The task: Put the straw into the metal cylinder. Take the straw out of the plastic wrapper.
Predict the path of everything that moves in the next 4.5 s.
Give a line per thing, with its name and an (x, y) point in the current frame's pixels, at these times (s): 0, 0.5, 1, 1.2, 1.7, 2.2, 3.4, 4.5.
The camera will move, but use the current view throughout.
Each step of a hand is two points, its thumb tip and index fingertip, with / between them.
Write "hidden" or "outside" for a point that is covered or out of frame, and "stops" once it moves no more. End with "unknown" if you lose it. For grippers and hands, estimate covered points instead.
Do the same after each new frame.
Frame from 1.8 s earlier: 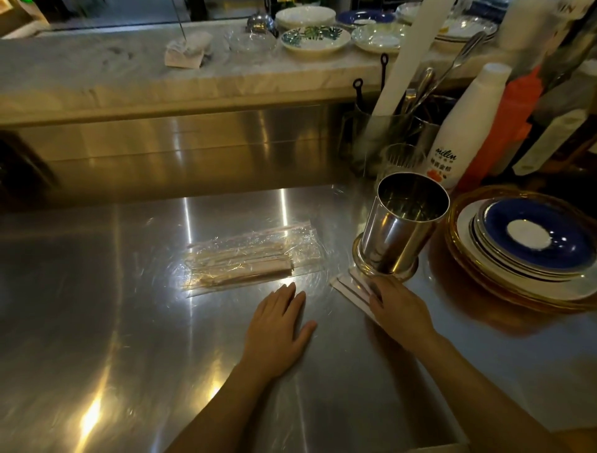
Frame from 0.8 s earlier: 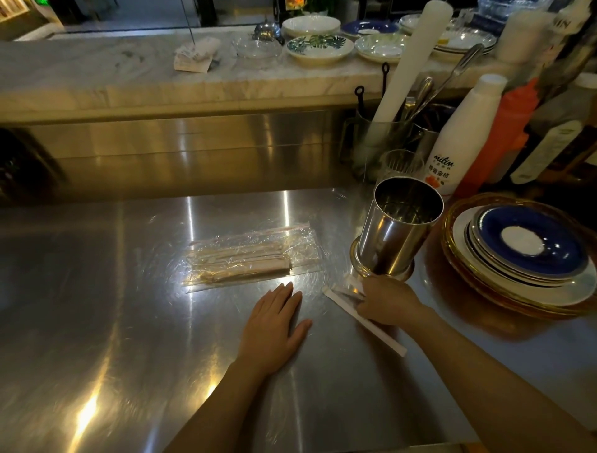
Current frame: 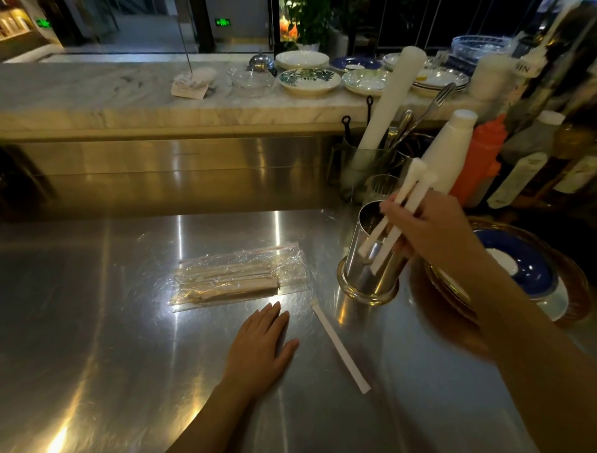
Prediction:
pair of paper-wrapped straws: (396, 216) (370, 213) hidden hidden hidden hidden hidden hidden
single paper-wrapped straw: (340, 347) (340, 347) (340, 347) (340, 347) (344, 351) (347, 283) hidden hidden
left hand: (297, 336)/(287, 306) (297, 336)/(287, 307) (296, 336)/(287, 309) (297, 336)/(287, 307) (297, 336)/(287, 307) (296, 337)/(286, 306) (285, 322)/(282, 300) (229, 286)/(227, 259)
right hand: (382, 201)/(386, 213) (364, 228)/(371, 221) (369, 195)/(369, 194) (340, 250)/(340, 245) (322, 334)/(329, 324) (337, 274)/(338, 280) (337, 203)/(337, 203) (250, 282)/(254, 266)

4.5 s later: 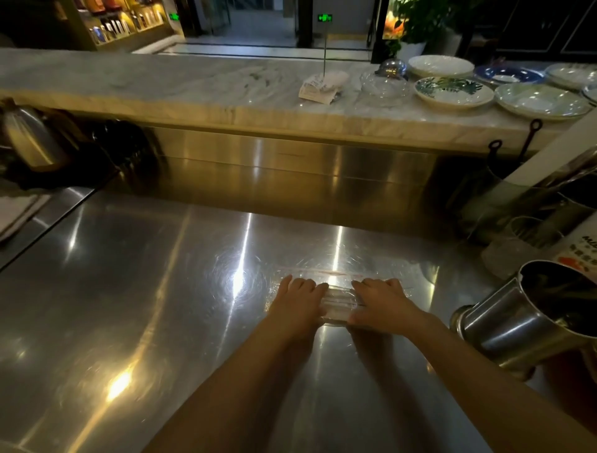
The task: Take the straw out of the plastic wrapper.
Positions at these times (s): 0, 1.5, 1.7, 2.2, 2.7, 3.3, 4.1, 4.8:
clear plastic wrapper: (336, 296) (348, 305) (350, 316) (347, 310) (351, 314) (354, 326) (352, 345) (343, 337)
bundle of paper-wrapped straws: (336, 306) (341, 345) (344, 359) (343, 354) (349, 376) (350, 398) (342, 418) (332, 405)
left hand: (325, 309)/(325, 278) (318, 362)/(316, 338) (318, 361)/(314, 353) (308, 349)/(319, 322) (335, 376)/(320, 366) (323, 391)/(325, 355) (299, 361)/(295, 349) (284, 329)/(285, 326)
right hand: (347, 310)/(351, 291) (358, 354)/(356, 328) (364, 352)/(369, 349) (367, 361)/(367, 339) (365, 373)/(376, 370) (371, 399)/(372, 373) (396, 365)/(399, 370) (393, 335)/(401, 344)

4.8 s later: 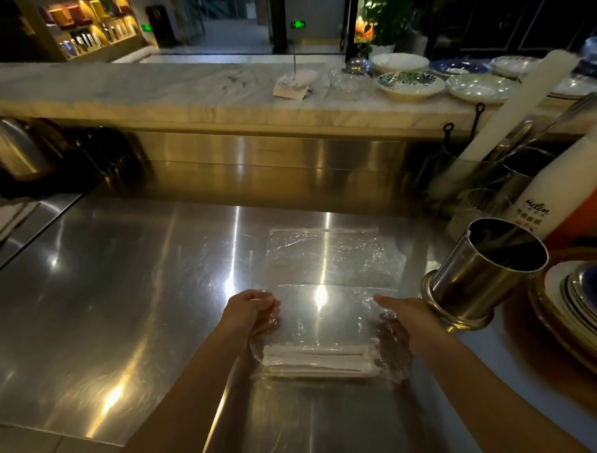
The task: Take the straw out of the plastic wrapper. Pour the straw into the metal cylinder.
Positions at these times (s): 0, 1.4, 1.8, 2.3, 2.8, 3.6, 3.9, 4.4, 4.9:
clear plastic wrapper: (326, 304) (295, 252) (310, 226) (312, 242) (312, 251) (338, 240) (340, 241) (347, 249) (372, 198)
bundle of paper-wrapped straws: (320, 361) (332, 339) (365, 294) (387, 258) (389, 267) (371, 271) (361, 284) (364, 287) (402, 272)
left hand: (273, 301)/(274, 299) (343, 180)/(338, 174) (315, 139)/(311, 138) (258, 168)/(260, 166) (253, 183)/(254, 183) (262, 179)/(263, 182) (270, 182)/(273, 188) (378, 203)/(368, 198) (422, 113)/(403, 124)
right hand: (371, 298)/(379, 306) (378, 279)/(380, 277) (404, 239)/(402, 238) (411, 216)/(407, 215) (426, 221)/(426, 218) (453, 197)/(452, 194) (453, 210)/(450, 206) (451, 224)/(455, 224) (472, 241)/(474, 230)

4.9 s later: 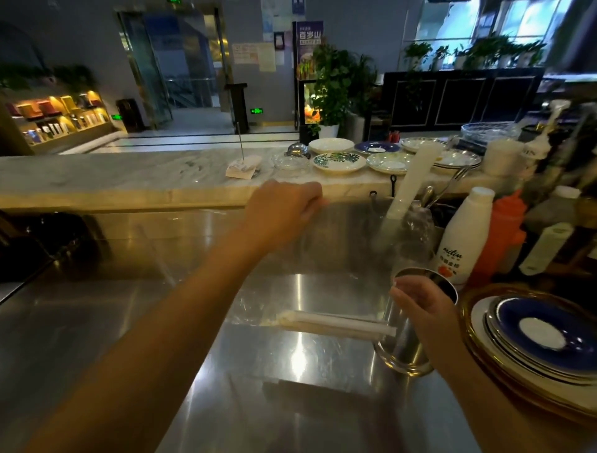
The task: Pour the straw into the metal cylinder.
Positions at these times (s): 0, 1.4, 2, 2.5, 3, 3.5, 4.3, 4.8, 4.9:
clear plastic wrapper: (303, 262) (567, 213) outside (583, 200) (539, 197) (537, 196) (506, 193) (499, 193) (498, 192)
bundle of paper-wrapped straws: (336, 325) (560, 312) outside outside (583, 286) (574, 290) (550, 282) (545, 278) (540, 276)
left hand: (326, 195)/(316, 202) (579, 79)/(542, 109) outside (538, 105)/(523, 129) (486, 118)/(477, 139) (508, 122)/(490, 142) (449, 130)/(442, 148) (432, 135)/(430, 154) (425, 136)/(424, 154)
right hand: (392, 290)/(392, 280) outside outside outside outside outside outside outside outside

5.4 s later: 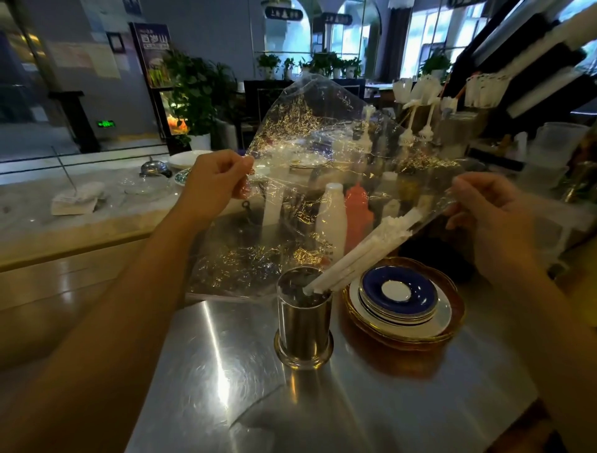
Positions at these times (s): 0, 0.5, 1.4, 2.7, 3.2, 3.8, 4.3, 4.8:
clear plastic wrapper: (317, 191) (303, 189) (284, 193) (260, 178) (262, 177) (261, 149) (261, 150) (241, 148)
bundle of paper-wrapped straws: (363, 254) (352, 246) (319, 269) (307, 286) stops
left hand: (250, 157)/(253, 174) (228, 159)/(234, 176) (226, 205)/(228, 208) (207, 200)/(216, 205) (193, 189)/(201, 198) (180, 159)/(193, 170) (162, 132)/(177, 144) (94, 98)/(118, 115)
right hand: (455, 181)/(455, 178) (423, 160)/(419, 162) (380, 172)/(377, 176) (368, 184)/(363, 190) (357, 187)/(356, 199) (361, 164)/(356, 169) (368, 141)/(363, 146) (366, 106)/(365, 113)

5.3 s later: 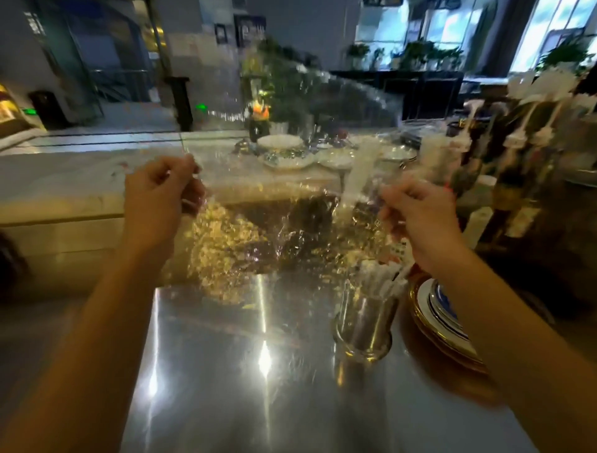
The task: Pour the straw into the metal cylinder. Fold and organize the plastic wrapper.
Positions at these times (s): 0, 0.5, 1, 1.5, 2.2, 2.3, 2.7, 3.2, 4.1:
clear plastic wrapper: (289, 196) (228, 377) (228, 409) (269, 323) (269, 323) (269, 323) (269, 323) (269, 323) (242, 409)
bundle of paper-wrapped straws: (378, 278) (378, 278) (378, 278) (378, 278) (373, 268) (370, 266) (372, 267) (369, 275) (369, 275)
left hand: (187, 154)/(201, 167) (167, 348)/(173, 360) (184, 386)/(171, 398) (283, 301)/(278, 297) (383, 285)/(384, 261) (381, 285)/(384, 268) (378, 284)/(383, 269) (345, 284)/(342, 261) (195, 388)/(163, 373)
right hand: (383, 188)/(378, 198) (306, 314)/(304, 322) (307, 343)/(310, 351) (326, 293)/(326, 297) (384, 281)/(380, 255) (378, 283)/(372, 261) (373, 286)/(367, 264) (368, 278)/(364, 273) (296, 361)/(319, 347)

